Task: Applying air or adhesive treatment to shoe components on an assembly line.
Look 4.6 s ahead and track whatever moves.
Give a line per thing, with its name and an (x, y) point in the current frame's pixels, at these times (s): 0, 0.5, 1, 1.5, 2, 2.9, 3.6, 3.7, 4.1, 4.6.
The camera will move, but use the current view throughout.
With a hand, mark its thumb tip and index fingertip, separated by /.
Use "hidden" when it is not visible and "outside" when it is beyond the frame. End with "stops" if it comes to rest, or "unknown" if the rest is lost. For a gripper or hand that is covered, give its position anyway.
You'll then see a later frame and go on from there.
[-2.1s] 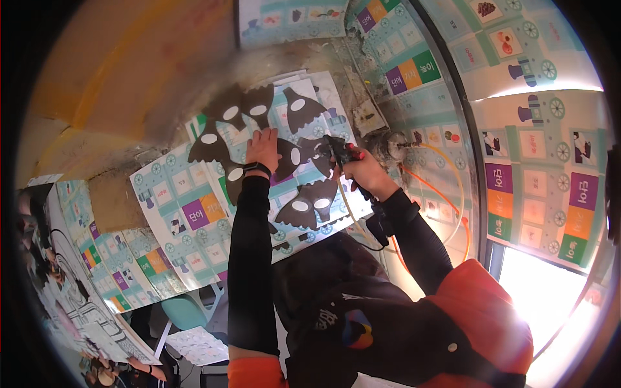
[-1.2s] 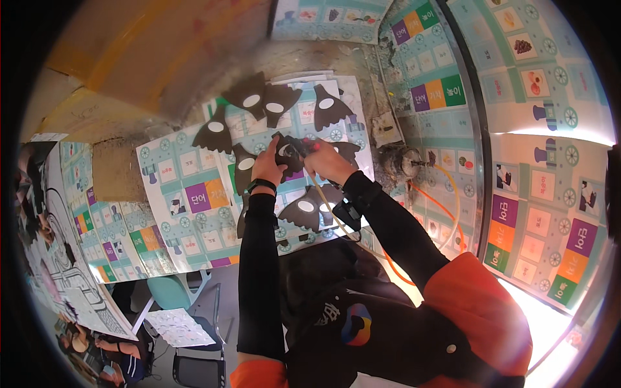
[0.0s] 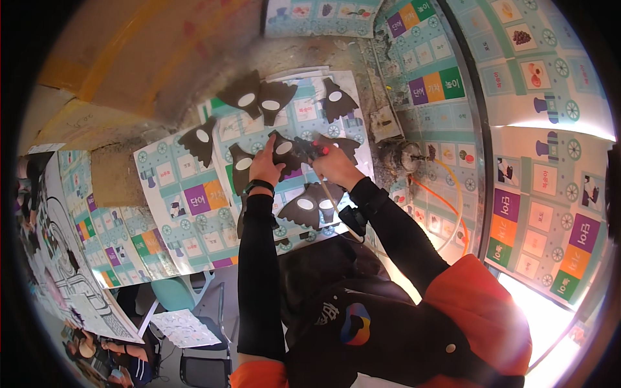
black spray gun with hoses: (309, 149) (379, 149) (389, 146) (382, 147) (360, 144) (404, 130) (364, 84) (360, 83) (350, 88) (350, 87)
dark shoe piece with oval hole: (343, 147) (336, 150) (342, 148) (334, 148) (329, 148) stops
dark shoe piece with oval hole: (338, 101) (338, 101) (338, 101) (338, 101) (338, 101) (338, 101) (319, 105) (318, 104) (320, 102) (320, 98)
left hand: (284, 165)/(273, 132) (340, 160)/(323, 148) (347, 161)/(339, 155) (336, 160)/(327, 141) (334, 159)/(330, 127) (345, 121)/(331, 111) (317, 106)/(321, 78) (316, 106)/(321, 78) (314, 108)/(318, 77) (311, 107)/(315, 76)
right hand: (315, 161)/(313, 158) (383, 166)/(378, 156) (392, 162)/(384, 151) (386, 161)/(377, 148) (369, 159)/(359, 145) (403, 149)/(394, 136) (366, 99)/(360, 96) (363, 98)/(358, 96) (350, 100)/(351, 104) (351, 99)/(350, 101)

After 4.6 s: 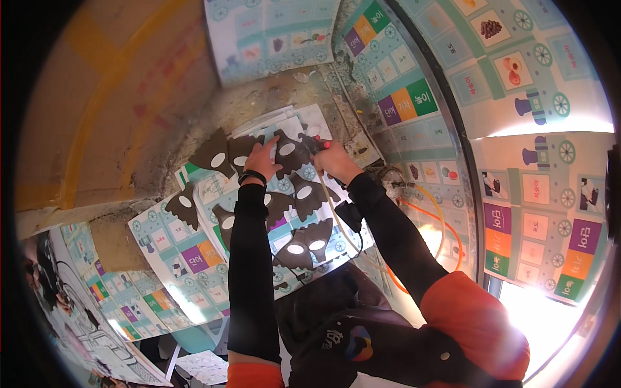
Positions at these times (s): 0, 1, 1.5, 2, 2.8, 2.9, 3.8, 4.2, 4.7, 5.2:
black spray gun with hoses: (312, 145) (280, 150) (260, 159) (258, 160) (273, 169) (268, 169) (203, 205) (204, 207) (210, 209) (294, 228)
dark shoe piece with oval hole: (241, 150) (260, 153) (257, 155) stops
dark shoe piece with oval hole: (213, 154) (213, 154) (213, 154) (213, 154) (227, 166) (227, 165) (222, 185) (221, 186) (219, 187) (215, 195)
left hand: (281, 168)/(278, 135) (239, 149)/(235, 145) (233, 166)/(233, 155) (232, 166)/(232, 155) (208, 178)/(201, 160) (208, 179)/(201, 161) (197, 204)/(192, 194) (196, 204)/(191, 193) (194, 205)/(189, 194) (169, 258)/(166, 254)
right hand: (315, 158)/(315, 159) (283, 173)/(278, 163) (266, 173)/(265, 173) (263, 172)/(268, 178) (277, 192)/(271, 183) (275, 193)/(267, 183) (211, 215)/(216, 218) (213, 215)/(220, 221) (217, 220)/(225, 224) (301, 249)/(299, 228)

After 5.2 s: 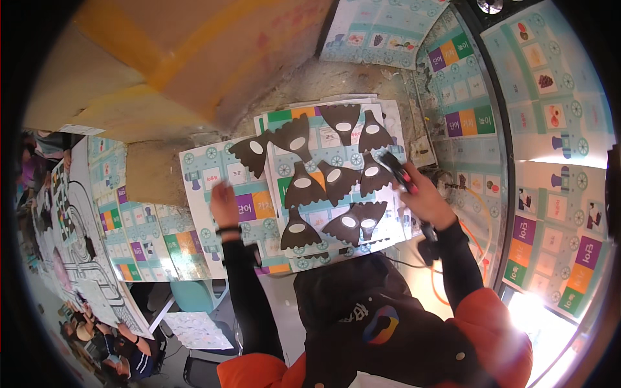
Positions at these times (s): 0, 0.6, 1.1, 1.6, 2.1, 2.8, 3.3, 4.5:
black spray gun with hoses: (397, 171) (429, 226) (430, 226) (355, 315) (212, 286) (205, 278) (212, 278) (420, 232)
dark shoe piece with oval hole: (252, 152) (252, 152) (226, 201) (244, 249) (234, 251) (231, 254) (232, 253) (224, 241)
left hand: (229, 187)/(225, 183) (252, 206)/(251, 206) (233, 221)/(237, 218) (246, 273)/(230, 272) (223, 273)/(213, 250) (222, 272)/(212, 249) (224, 272)/(213, 248) (227, 255)/(224, 248)
right hand: (399, 190)/(400, 173) (425, 231)/(428, 216) (425, 235)/(431, 220) (363, 308)/(351, 295) (228, 278)/(231, 276) (224, 274)/(230, 271) (229, 274)/(232, 268) (421, 239)/(423, 226)

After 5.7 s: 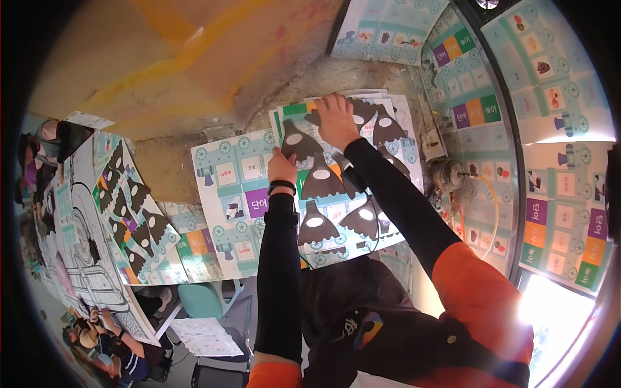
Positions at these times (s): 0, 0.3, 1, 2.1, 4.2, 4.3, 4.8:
dark shoe piece with oval hole: (316, 116) (322, 143) hidden hidden hidden hidden hidden
dark shoe piece with oval hole: (299, 144) (292, 158) hidden hidden hidden hidden hidden
pale board with rows of translucent pieces: hidden hidden (261, 284) outside outside outside outside
pale board covered in shiny translucent pieces: (206, 336) (206, 336) (206, 336) (206, 336) (116, 379) (120, 377) (110, 355)
left hand: (293, 154)/(280, 149) (273, 181)/(258, 178) (272, 293)/(280, 293) (323, 386)/(320, 385) outside outside outside
right hand: (323, 121)/(318, 103) (350, 176)/(344, 157) (315, 318)/(310, 314) outside (131, 385)/(127, 382) (133, 381)/(129, 378) (128, 374)/(128, 365)

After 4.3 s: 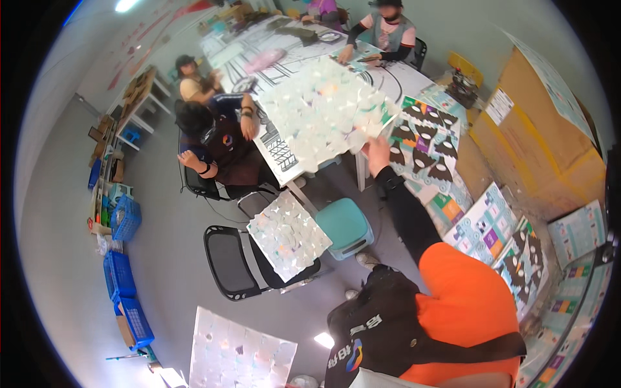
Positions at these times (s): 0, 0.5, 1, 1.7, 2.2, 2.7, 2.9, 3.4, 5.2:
pale board with rows of translucent pieces: (242, 353) (218, 350) outside outside outside outside hidden hidden hidden
pale board covered in shiny translucent pieces: (327, 111) (299, 109) (306, 109) stops
left hand: outside (268, 327)/(260, 329) outside outside outside outside (222, 381)/(224, 378) (283, 330)/(285, 327) (510, 270)/(505, 269)
right hand: (371, 136)/(368, 129) (283, 123)/(289, 127) (308, 286)/(313, 285) (254, 356)/(255, 355) (227, 387)/(230, 385) (246, 384)/(248, 387) outside (376, 382)/(373, 378) (534, 309)/(533, 312)

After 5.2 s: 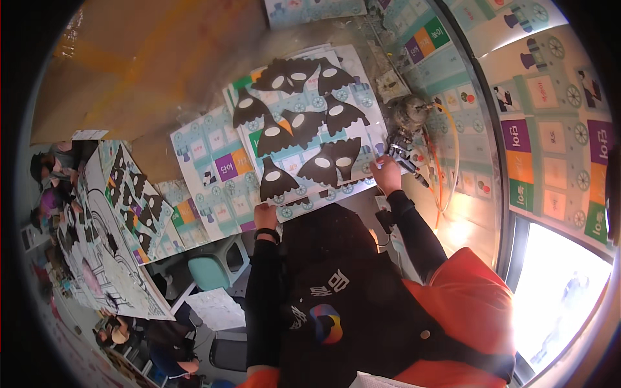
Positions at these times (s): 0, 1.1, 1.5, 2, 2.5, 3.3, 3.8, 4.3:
dark shoe piece with oval hole: (303, 124) (227, 194) (176, 262) (154, 304) (154, 316) (139, 280) (140, 284) (133, 298)
dark shoe piece with oval hole: (342, 114) (266, 162) (190, 234) (155, 284) (154, 303) (143, 269) (143, 272) (134, 289)
dark shoe piece with oval hole: (333, 77) (233, 113) (154, 202) (124, 263) (130, 294) (124, 247) (124, 249) (116, 272)
dark shoe piece with oval hole: (301, 72) (192, 129) (136, 219) (118, 276) (126, 301) (117, 252) (120, 255) (112, 277)
dark shoe piece with oval hole: (276, 77) (169, 154) (130, 238) (119, 290) (127, 311) (115, 262) (118, 266) (113, 286)
dark shoe piece with oval hole: (248, 108) (167, 195) (141, 261) (134, 304) (140, 320) (123, 276) (127, 282) (123, 295)
colorful printed board for shoe pieces: (304, 131) (232, 194) (184, 259) (159, 302) (160, 313) (142, 282) (143, 284) (137, 297)
pale board covered in shiny translucent pieces: (134, 289) (134, 289) (134, 289) (134, 289) (134, 289) (134, 289) (122, 307) (115, 321)
left hand: (277, 203)/(275, 203) (269, 290)/(272, 271) (229, 310)/(227, 301) (198, 338)/(196, 334) (190, 337)/(188, 335) (153, 323)/(155, 317) (142, 321)/(142, 319) (163, 334)/(159, 326)
right hand: (374, 167)/(381, 164) (324, 211)/(318, 201) (239, 273)/(233, 265) (194, 310)/(190, 300) (179, 320)/(177, 308) (152, 304)/(146, 294) (149, 306)/(143, 297) (144, 315)/(139, 307)

